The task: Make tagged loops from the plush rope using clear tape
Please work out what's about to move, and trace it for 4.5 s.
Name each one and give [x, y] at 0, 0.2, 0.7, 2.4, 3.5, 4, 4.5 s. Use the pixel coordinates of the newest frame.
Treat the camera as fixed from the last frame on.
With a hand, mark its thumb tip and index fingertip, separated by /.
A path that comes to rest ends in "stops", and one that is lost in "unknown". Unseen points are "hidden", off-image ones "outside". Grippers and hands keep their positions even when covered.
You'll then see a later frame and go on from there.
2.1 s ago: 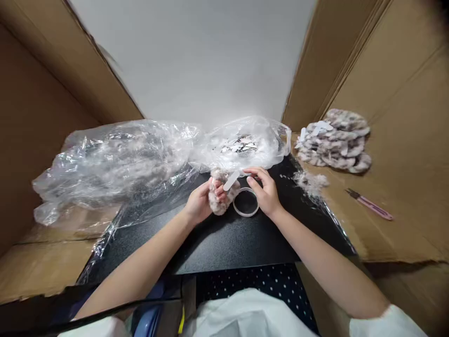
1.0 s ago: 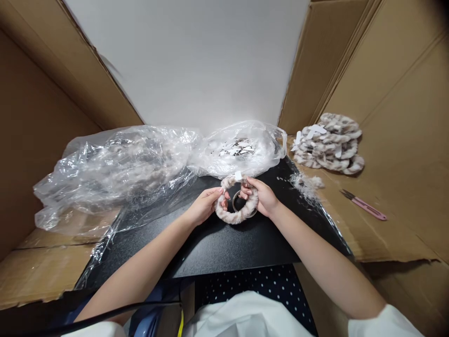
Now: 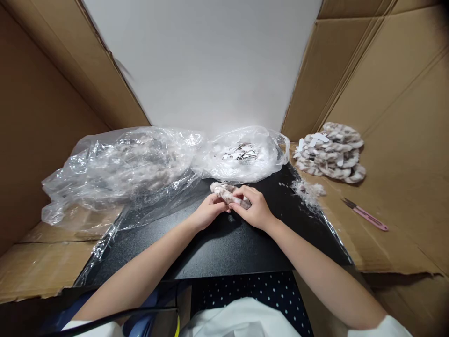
large clear plastic bag of plush ropes: [125, 172] [125, 172] [125, 172] [125, 172] [84, 162] [92, 165] [103, 169]
left hand: [231, 206]/[234, 200] [219, 190]/[232, 191] [225, 194]/[226, 193] [130, 194]/[131, 199] [102, 100]/[100, 88] unknown
right hand: [230, 205]/[233, 202] [233, 207]/[232, 209] [249, 194]/[246, 198] unknown

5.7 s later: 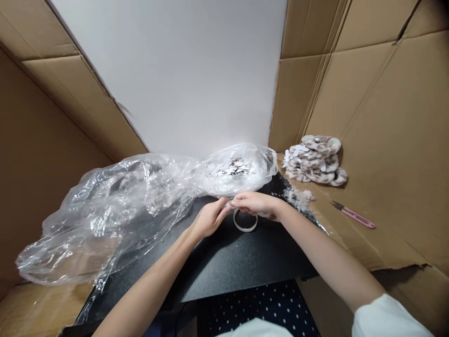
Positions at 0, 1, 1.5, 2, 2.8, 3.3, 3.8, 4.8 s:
white and brown plush rope: [230, 204] [249, 195] [239, 201] [228, 200] [230, 203] [230, 205] [232, 209] [228, 207]
left hand: [230, 207]/[229, 210] [224, 208]/[220, 218] [186, 193]/[194, 207] [233, 208]/[232, 193] [229, 206]/[230, 210] [230, 209]/[232, 214] stops
right hand: [228, 203]/[236, 209] [276, 184]/[280, 179] [284, 185]/[285, 183] [237, 200]/[236, 194] [233, 201]/[234, 200] [227, 211]/[231, 208] [228, 214]/[232, 215] [229, 215]/[230, 210]

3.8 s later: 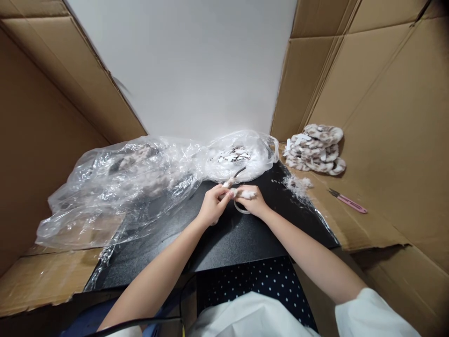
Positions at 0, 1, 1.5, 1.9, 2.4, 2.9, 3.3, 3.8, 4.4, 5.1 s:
right hand: [229, 197]/[233, 198] [230, 197]/[231, 194] [231, 197]/[229, 195] [233, 195]/[230, 192] [232, 195]/[231, 189] [233, 195]/[230, 189] [232, 195]/[229, 188] [235, 193]/[231, 188] [232, 194]/[232, 192] [236, 195]/[231, 193]

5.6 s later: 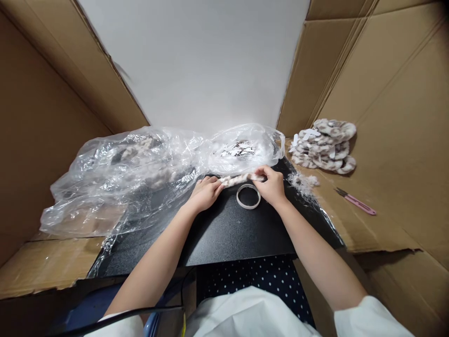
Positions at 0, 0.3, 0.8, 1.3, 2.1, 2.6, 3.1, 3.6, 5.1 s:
white and brown plush rope: [234, 181] [236, 178] [209, 193] stops
left hand: [224, 186]/[221, 193] [228, 191]/[228, 182] [235, 187]/[231, 195] [234, 188]/[231, 196] [236, 188]/[233, 197] [236, 186]/[232, 195] [234, 186]/[230, 195] [235, 186]/[233, 195] [235, 181]/[233, 192]
right hand: [253, 177]/[254, 176] [255, 174]/[262, 171] [240, 190]/[242, 180] [239, 189]/[241, 185] [235, 190]/[237, 187] [235, 190]/[233, 182] [237, 188]/[238, 184] [234, 188]/[236, 187] [234, 187]/[232, 189]

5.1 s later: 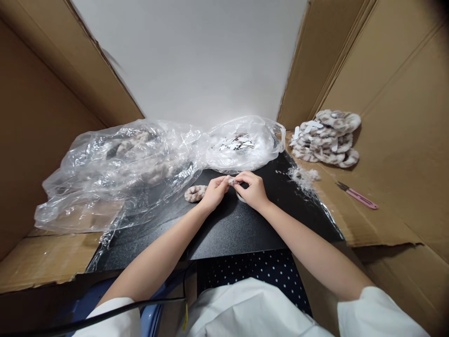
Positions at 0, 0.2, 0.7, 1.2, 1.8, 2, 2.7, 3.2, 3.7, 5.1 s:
white and brown plush rope: [208, 189] [207, 189] [206, 188] [232, 173] [209, 183] [235, 176] [247, 164] [243, 165] [223, 175] [224, 178]
left hand: [233, 175]/[231, 187] [232, 176]/[229, 188] [234, 181]/[235, 187] [223, 176]/[221, 184] [234, 182]/[236, 185] [229, 181]/[228, 187] [218, 174]/[216, 180] [218, 175]/[218, 167] [234, 180]/[235, 189] [232, 183]/[230, 192]
right hand: [232, 182]/[230, 184] [235, 182]/[232, 188] [240, 180]/[236, 186] [254, 170]/[250, 174] [241, 179]/[240, 185] [257, 168]/[255, 172] [307, 149]/[306, 152] [271, 156]/[271, 157] [238, 179]/[239, 184] [234, 184]/[232, 179]

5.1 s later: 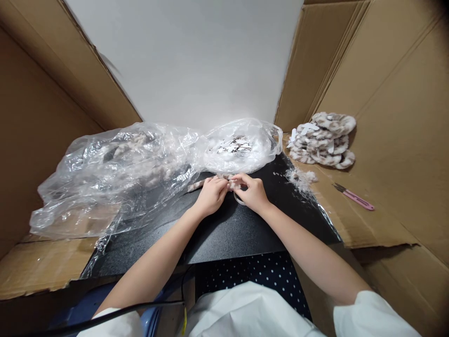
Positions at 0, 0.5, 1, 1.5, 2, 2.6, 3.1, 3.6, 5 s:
left hand: [229, 186]/[227, 194] [229, 180]/[228, 189] [229, 178]/[236, 182] [229, 179]/[235, 184] [228, 179]/[230, 186] [231, 180]/[237, 186] [232, 181]/[232, 189] [231, 182]/[234, 184] [229, 185]/[225, 192]
right hand: [232, 187]/[229, 182] [231, 185]/[233, 173] [228, 185]/[232, 177] [230, 185]/[231, 179] [230, 185]/[230, 173] [229, 186]/[230, 182] [236, 185]/[230, 182] [239, 182]/[237, 180] [232, 185]/[240, 177]

